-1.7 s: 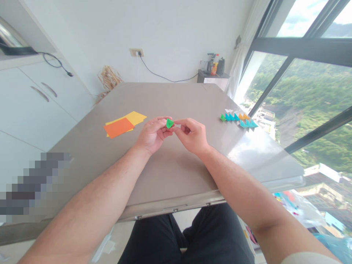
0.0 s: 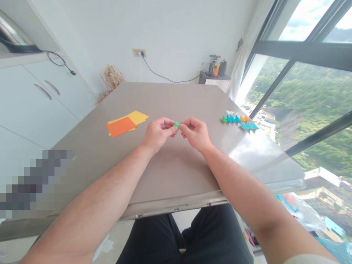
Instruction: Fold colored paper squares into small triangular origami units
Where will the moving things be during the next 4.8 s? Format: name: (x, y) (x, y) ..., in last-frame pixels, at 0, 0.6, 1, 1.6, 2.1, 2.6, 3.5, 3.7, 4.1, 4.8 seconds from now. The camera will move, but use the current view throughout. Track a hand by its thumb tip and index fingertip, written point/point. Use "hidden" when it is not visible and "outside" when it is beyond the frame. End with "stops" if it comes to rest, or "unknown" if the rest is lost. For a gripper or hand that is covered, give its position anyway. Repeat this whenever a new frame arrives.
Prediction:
green folded origami unit: (177, 125) (177, 125) (177, 126) (176, 127) (177, 132) (178, 131) (176, 127) (176, 128) stops
left hand: (180, 128)/(175, 126) (179, 128)/(175, 129) (179, 128)/(176, 128) (176, 130)/(174, 132) (177, 132)/(176, 135) (179, 133)/(176, 137) (176, 131)/(176, 135) (178, 131)/(177, 135) stops

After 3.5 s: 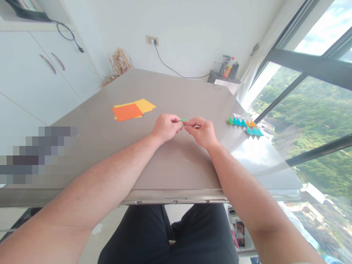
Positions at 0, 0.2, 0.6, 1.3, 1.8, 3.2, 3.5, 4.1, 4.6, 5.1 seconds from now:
green folded origami unit: (184, 121) (183, 122) (184, 122) (185, 124) (185, 120) (181, 120) (181, 117) (183, 119) (186, 125) (185, 131)
left hand: (183, 125)/(182, 129) (185, 125)/(184, 130) (185, 124)/(184, 128) (184, 122)/(185, 127) (185, 123)/(185, 125) (187, 125)/(184, 127) (185, 123)/(184, 123) (188, 124)/(185, 126) (189, 125)/(184, 125) (189, 131)/(184, 129)

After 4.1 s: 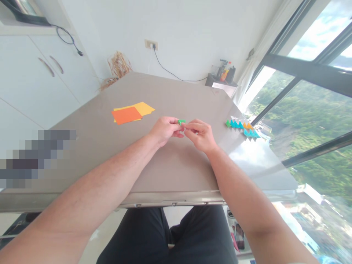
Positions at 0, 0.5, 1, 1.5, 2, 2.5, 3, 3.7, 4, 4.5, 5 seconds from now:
green folded origami unit: (181, 122) (185, 128) (184, 134) (183, 134) (183, 136) (184, 136) (185, 127) (183, 126) (183, 128) (182, 131) (183, 132)
right hand: (187, 129)/(182, 128) (184, 127)/(188, 130) (184, 131)/(187, 133) (183, 132)/(187, 134) (184, 133)/(188, 134) (182, 134)/(188, 133) (186, 125)/(189, 130) (183, 127)/(187, 133) (185, 128)/(185, 127) (185, 129)/(185, 131) (187, 129)/(186, 131)

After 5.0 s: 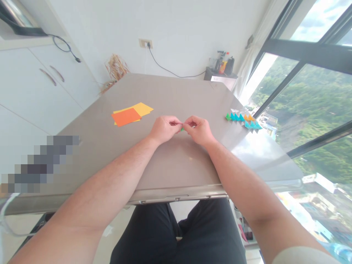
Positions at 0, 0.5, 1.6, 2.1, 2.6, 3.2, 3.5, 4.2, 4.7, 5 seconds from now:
green folded origami unit: (182, 129) (182, 122) (184, 123) (184, 121) (185, 119) (183, 118) (182, 118) (179, 115) (181, 118) (182, 118)
left hand: (182, 127)/(182, 128) (179, 122)/(179, 120) (180, 121)/(179, 120) (180, 119)/(177, 119) (181, 115)/(177, 117) (184, 120)/(182, 119) (183, 119)/(181, 120) (180, 115)/(179, 116) (181, 116)/(180, 119) (183, 118)/(183, 120)
right hand: (185, 126)/(185, 128) (189, 125)/(186, 122) (181, 128)/(182, 122) (182, 122)/(183, 122) (182, 123)/(182, 119) (183, 121)/(184, 125) (182, 121)/(183, 125) (186, 120)/(183, 121) (185, 124)/(184, 123) (185, 123)/(184, 125)

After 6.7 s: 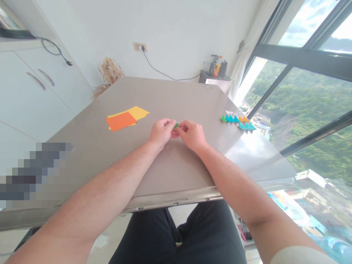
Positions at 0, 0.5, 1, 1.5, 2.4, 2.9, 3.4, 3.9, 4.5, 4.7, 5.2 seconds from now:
green folded origami unit: (177, 126) (174, 125) (179, 121) (180, 130) (234, 125) (239, 124) (237, 125) stops
left hand: (177, 121)/(177, 125) (173, 118)/(174, 121) (177, 119)/(177, 118) (178, 125)/(177, 126) (186, 131)/(183, 133) (186, 132)/(182, 134) (186, 131)/(183, 134) (185, 132)/(183, 134) (186, 132)/(183, 134) (186, 132)/(183, 134) (162, 125)/(162, 128)
right hand: (178, 129)/(179, 130) (179, 129)/(177, 133) (185, 127)/(183, 131) (187, 137)/(186, 142) (238, 130)/(234, 131) (245, 129)/(241, 131) (243, 129)/(239, 130) (242, 129)/(239, 129) (258, 128)/(253, 127) (245, 124)/(242, 124) (170, 128)/(168, 131)

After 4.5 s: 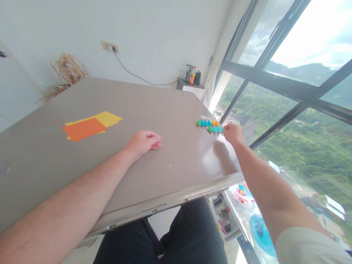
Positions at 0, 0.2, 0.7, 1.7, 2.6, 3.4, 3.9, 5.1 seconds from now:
orange paper square: (84, 129) (84, 129) (84, 129) (89, 128) (101, 112) (153, 137) (154, 137) (152, 132)
left hand: (163, 138)/(160, 140) (162, 138)/(160, 141) (137, 132)/(137, 135) (94, 130)/(84, 130) (100, 134)/(99, 132) (146, 134)/(145, 135) (146, 135)/(144, 137) (148, 132)/(148, 134)
right hand: (226, 131)/(223, 130) (216, 128)/(213, 128) (146, 135)/(144, 138) unknown

